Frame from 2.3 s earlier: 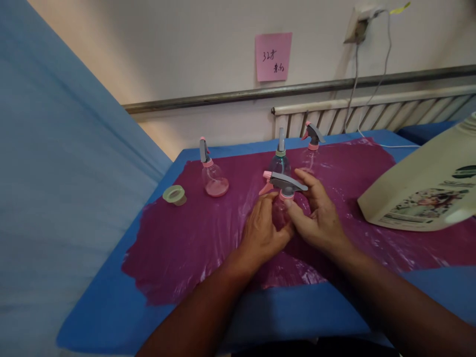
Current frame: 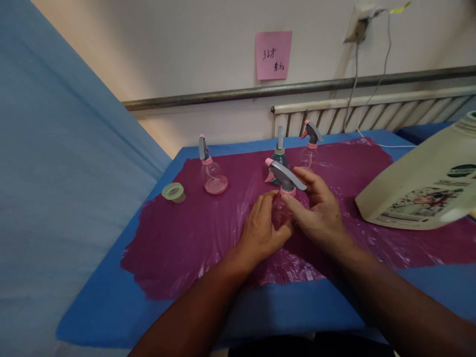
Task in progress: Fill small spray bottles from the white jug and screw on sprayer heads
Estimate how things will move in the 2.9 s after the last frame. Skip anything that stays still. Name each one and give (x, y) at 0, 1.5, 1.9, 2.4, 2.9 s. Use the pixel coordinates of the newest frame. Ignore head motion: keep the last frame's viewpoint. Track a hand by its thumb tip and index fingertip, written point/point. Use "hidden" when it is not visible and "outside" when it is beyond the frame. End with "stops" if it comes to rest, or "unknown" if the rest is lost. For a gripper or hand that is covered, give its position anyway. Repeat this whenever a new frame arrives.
clear pink spray bottle body: (282, 210) (292, 209) (290, 210) (287, 208) (280, 207)
gray and pink sprayer head: (284, 176) (155, 275) (160, 262) (163, 253) (163, 253)
left hand: (290, 218)/(283, 194) (306, 231)/(285, 192) (301, 230)/(284, 193) (284, 216)/(274, 190) (286, 218)/(273, 187)
right hand: (284, 195)/(293, 169) (177, 260)/(181, 260) (162, 254)/(167, 252) (232, 246)/(215, 247) outside

